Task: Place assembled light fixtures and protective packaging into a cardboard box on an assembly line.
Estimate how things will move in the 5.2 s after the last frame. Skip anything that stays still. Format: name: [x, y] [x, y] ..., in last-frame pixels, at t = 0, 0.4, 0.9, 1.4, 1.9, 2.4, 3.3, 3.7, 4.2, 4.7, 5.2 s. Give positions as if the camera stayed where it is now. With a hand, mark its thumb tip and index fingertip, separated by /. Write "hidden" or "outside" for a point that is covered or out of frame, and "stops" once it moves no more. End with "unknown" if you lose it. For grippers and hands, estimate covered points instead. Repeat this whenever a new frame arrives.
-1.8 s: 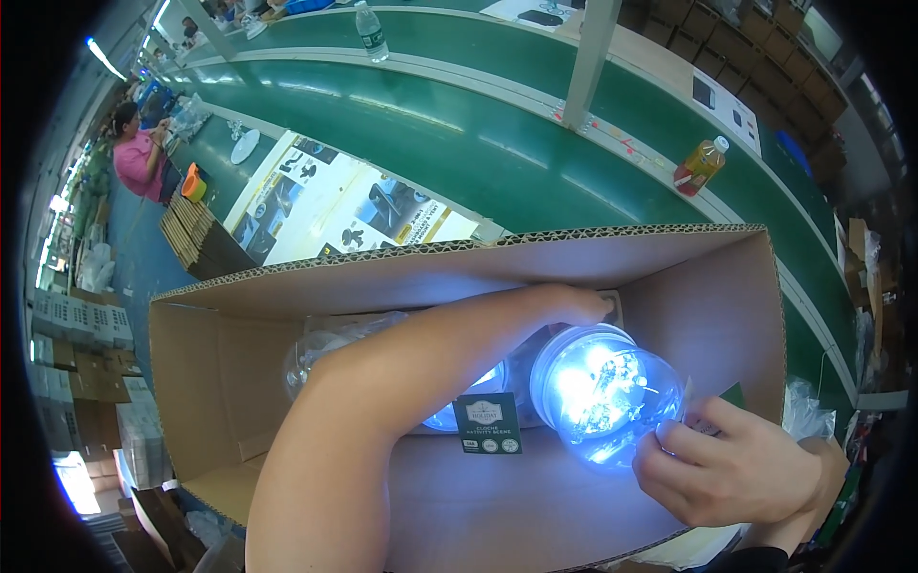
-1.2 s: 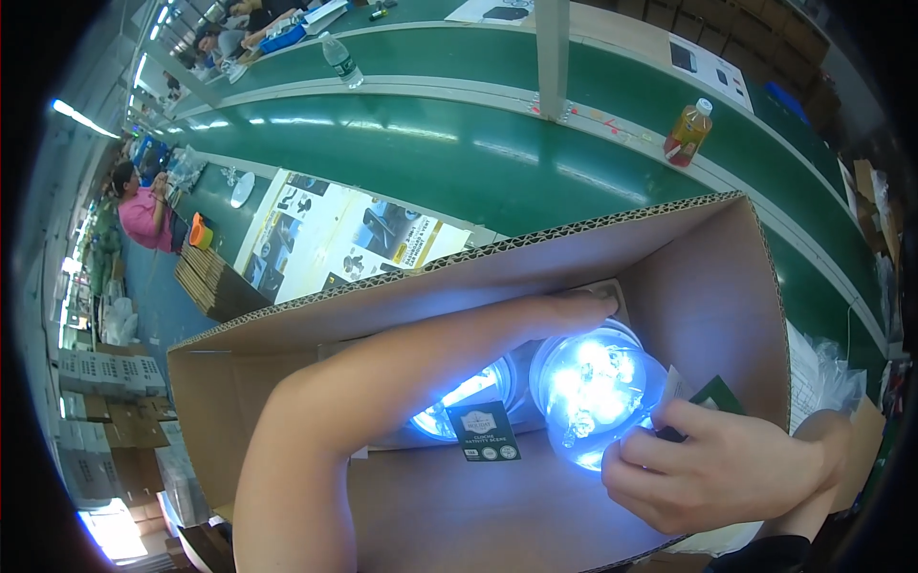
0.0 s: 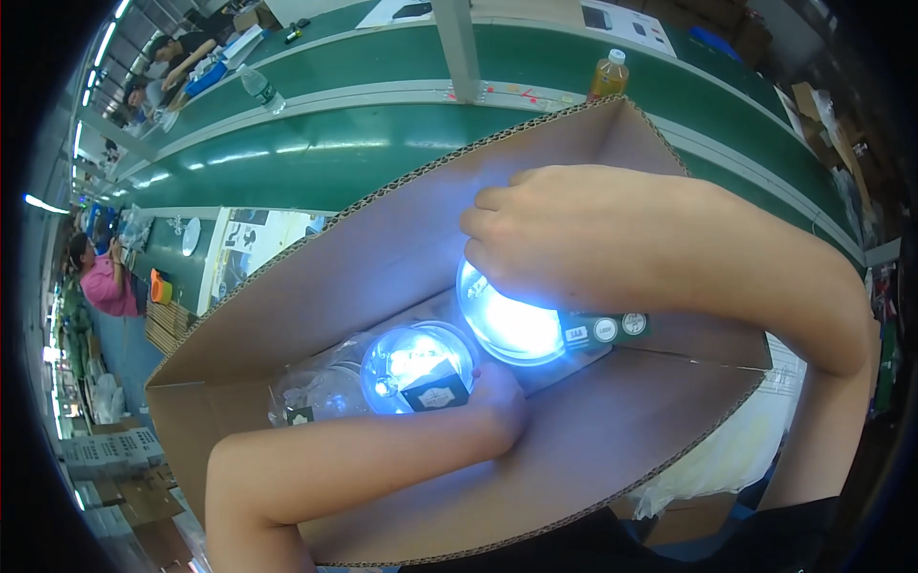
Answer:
clear dome light with green tag: [514, 308] [502, 323] [508, 343] [512, 344] [516, 346] [521, 348] [530, 339] [526, 346] [491, 322] [489, 332] [506, 342]
clear plastic liner: [330, 370] [335, 370] [371, 373] [392, 376] [392, 376] [473, 387] [488, 367] [473, 388] [448, 328] [448, 314] [450, 334]
left hand: [501, 417]/[496, 409] [498, 416]/[501, 417] [562, 411]/[567, 397] [602, 375]/[590, 354] [601, 414]/[585, 406] [460, 330]/[481, 316] [490, 303]/[509, 268] [513, 269]/[527, 260] [498, 411]/[493, 404] [477, 430]/[511, 421] [406, 424]/[439, 424]
right hand: [538, 258]/[540, 249] [534, 289]/[541, 283] [545, 292]/[546, 280] [533, 294]/[531, 282] [514, 295]/[508, 284] [618, 364]/[610, 344] [603, 351]/[599, 337] [597, 323]/[591, 309] [535, 284]/[532, 269] [539, 319]/[517, 305] [561, 327]/[562, 322]

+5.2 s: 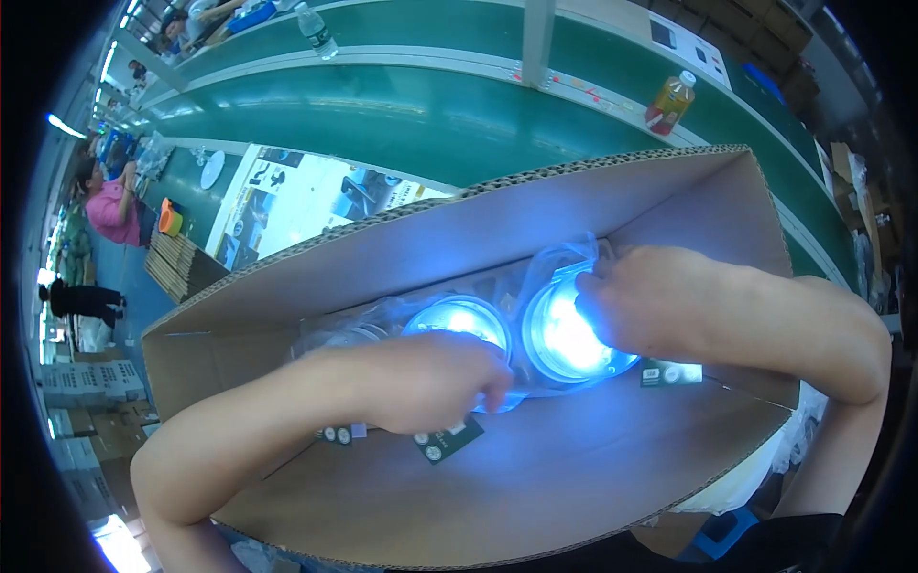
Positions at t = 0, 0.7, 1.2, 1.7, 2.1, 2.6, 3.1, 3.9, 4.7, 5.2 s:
clear dome light with green tag: [574, 327] [578, 339] [578, 339] [578, 339] [578, 339] [578, 339] [575, 328] [613, 334] [613, 334] [578, 336]
clear dome light with green tag: [458, 332] [454, 353] [463, 352] [456, 353] [459, 354] [471, 352] [464, 346] [458, 348] [479, 352] [445, 342]
clear plastic liner: [516, 308] [522, 370] [523, 359] [522, 361] [524, 365] [533, 369] [516, 349] [546, 370] [559, 347] [504, 291]
left hand: [454, 393]/[485, 398] [424, 411]/[440, 391] [431, 441]/[454, 415] [431, 438]/[455, 412] [446, 434]/[465, 411] [458, 421]/[472, 400] [420, 381]/[450, 354] [418, 383]/[437, 362] [526, 350]/[539, 308] [548, 365]/[574, 342]
right hand: [630, 322]/[629, 318] [516, 327]/[518, 319] [533, 305]/[532, 299] [568, 294]/[564, 280] [524, 320]/[515, 307] [485, 296]/[484, 284] [607, 329]/[609, 306] [541, 341]/[531, 329] [556, 323]/[544, 315] [599, 284]/[601, 278]

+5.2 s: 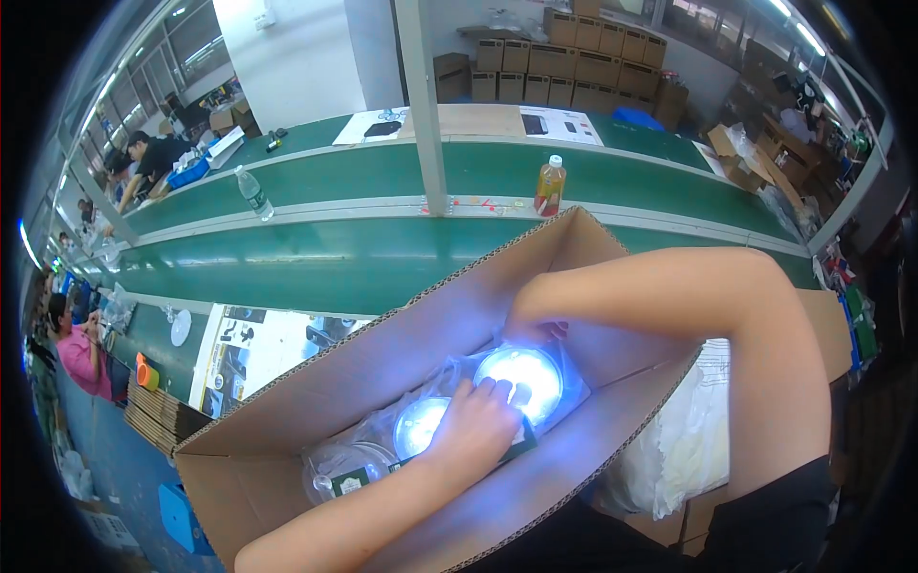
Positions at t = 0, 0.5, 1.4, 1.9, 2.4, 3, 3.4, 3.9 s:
clear plastic liner: [459, 380] [458, 378] [456, 375] [453, 379] [458, 372] [480, 395] [469, 410] [455, 398]
left hand: [508, 415]/[520, 391] [496, 414]/[505, 393] [500, 409]/[509, 389] [501, 406]/[513, 384] [495, 407]/[520, 378] [390, 450]/[418, 419] [250, 563]/[214, 522] [254, 563]/[228, 523]
right hand: [531, 351]/[532, 347] [515, 343]/[514, 338] [532, 330]/[517, 319] [561, 348]/[546, 341] [610, 375]/[605, 377] [551, 362]/[544, 352] [548, 366]/[533, 358] [558, 364]/[548, 349]

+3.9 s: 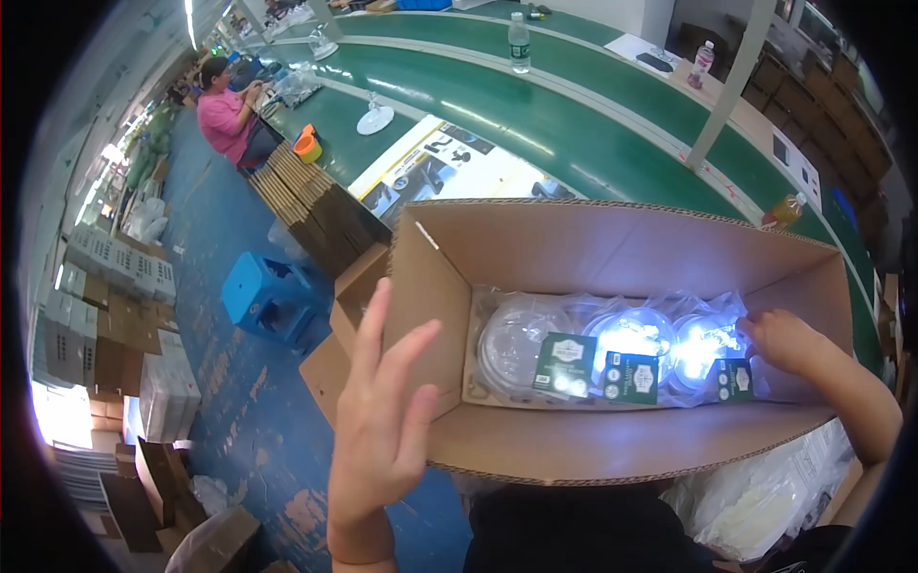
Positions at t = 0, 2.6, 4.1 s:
clear plastic liner: [663, 327] [742, 351] [742, 351]
clear plastic bag: hidden [834, 466] [829, 491]
bunch of clear plastic bags: hidden [844, 445] [849, 472]
left hand: [424, 389]/[436, 325] [404, 349]/[405, 305] [506, 531]/[506, 538]
right hand: [749, 353]/[750, 336] [824, 484]/[838, 483] unknown

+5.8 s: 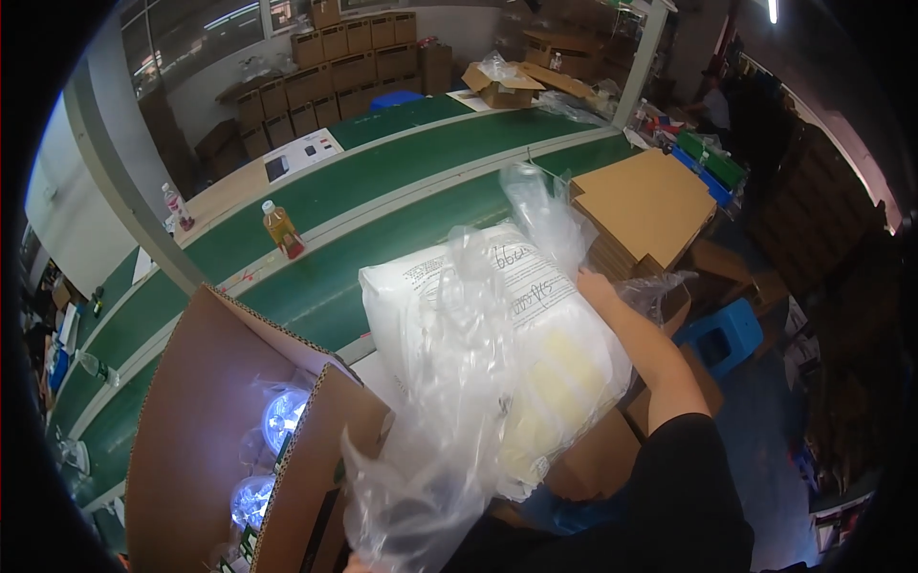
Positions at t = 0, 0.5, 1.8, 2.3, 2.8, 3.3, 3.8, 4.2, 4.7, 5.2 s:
clear plastic bag: [445, 415] [432, 440] [429, 461] [399, 467] [416, 506] [416, 466] [464, 504] [433, 554] [405, 555] outside
bunch of clear plastic bags: [548, 218] [552, 215] [529, 244] [529, 244] [529, 244] [542, 229] [549, 223] [549, 219] [539, 222] [514, 223]
left hand: outside outside outside outside [397, 564]/[394, 561] outside outside/[304, 564] outside/[287, 566] outside outside
right hand: [575, 286]/[574, 279] [581, 284]/[576, 272] [573, 356]/[573, 321] [456, 434]/[448, 436] [466, 444]/[461, 447] [628, 189]/[621, 172] [612, 221]/[611, 210] [567, 270]/[567, 265] [578, 270]/[578, 267] [552, 252]/[546, 247]

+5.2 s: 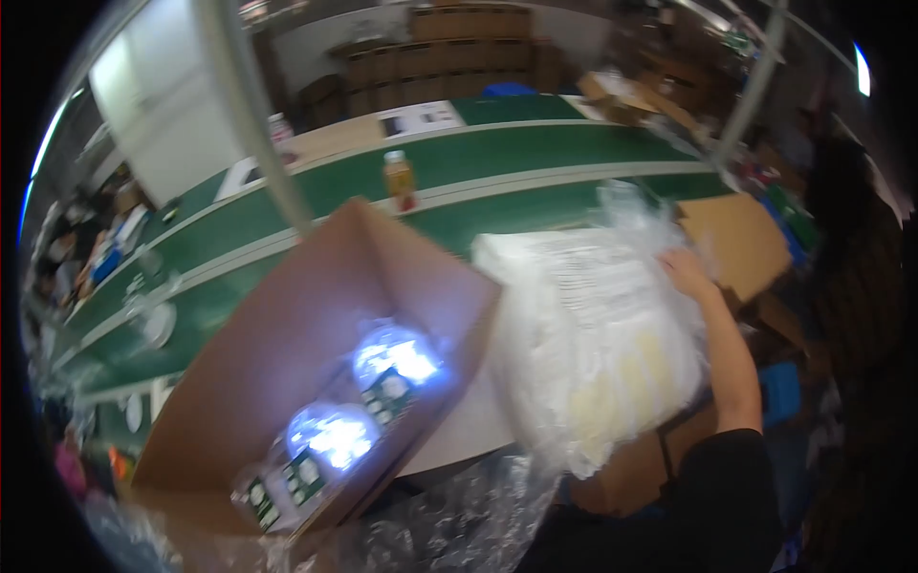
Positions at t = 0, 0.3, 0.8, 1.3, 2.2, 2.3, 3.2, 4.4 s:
clear plastic bag: [430, 527] [321, 566] [372, 566] [410, 543] outside hidden [290, 469] [334, 447]
bunch of clear plastic bags: [638, 229] [663, 230] [643, 255] stops
left hand: [261, 528]/[250, 515] outside outside outside outside/[320, 515] outside/[393, 534] [187, 458]/[161, 425] [278, 510]/[244, 429]
right hand: [664, 265]/[659, 259] [688, 270]/[688, 271] [554, 505]/[534, 493] [569, 436]/[539, 446] [136, 556]/[130, 478] unknown

